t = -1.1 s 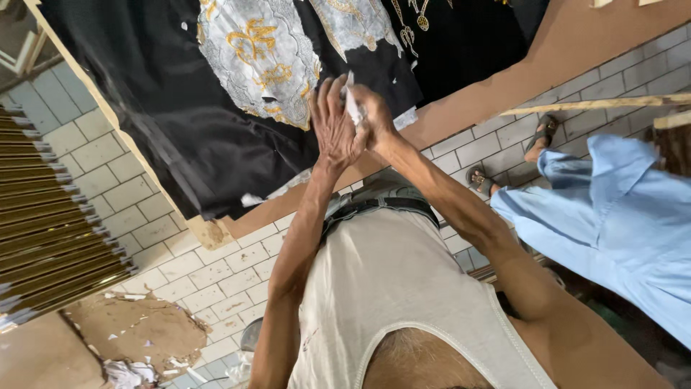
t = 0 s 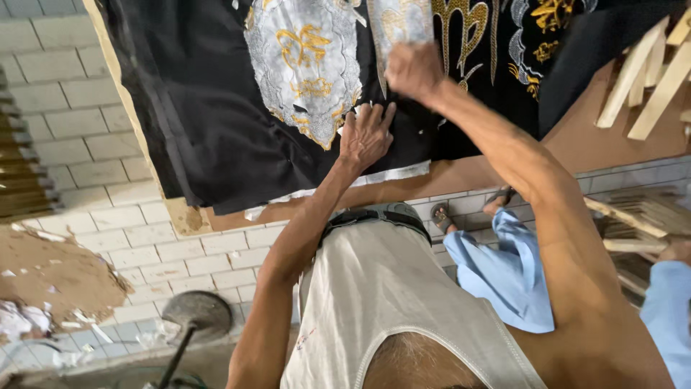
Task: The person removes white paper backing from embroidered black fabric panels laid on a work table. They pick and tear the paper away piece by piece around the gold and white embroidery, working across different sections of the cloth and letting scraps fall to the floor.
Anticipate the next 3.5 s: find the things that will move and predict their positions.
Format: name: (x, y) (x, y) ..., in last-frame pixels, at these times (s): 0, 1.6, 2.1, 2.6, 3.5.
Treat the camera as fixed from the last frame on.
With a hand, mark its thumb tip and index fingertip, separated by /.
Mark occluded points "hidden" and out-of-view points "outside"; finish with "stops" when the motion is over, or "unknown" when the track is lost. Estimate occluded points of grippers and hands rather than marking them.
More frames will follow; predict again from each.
crumpled white paper wad: (342, 130) (341, 137) (339, 135) (375, 132) hidden
white paper backing piece: (391, 32) hidden hidden outside (364, 124)
left hand: (388, 134)/(390, 104) (387, 142)/(393, 107) (387, 147)/(391, 109) (382, 130)/(383, 99) (309, 122)/(299, 109)

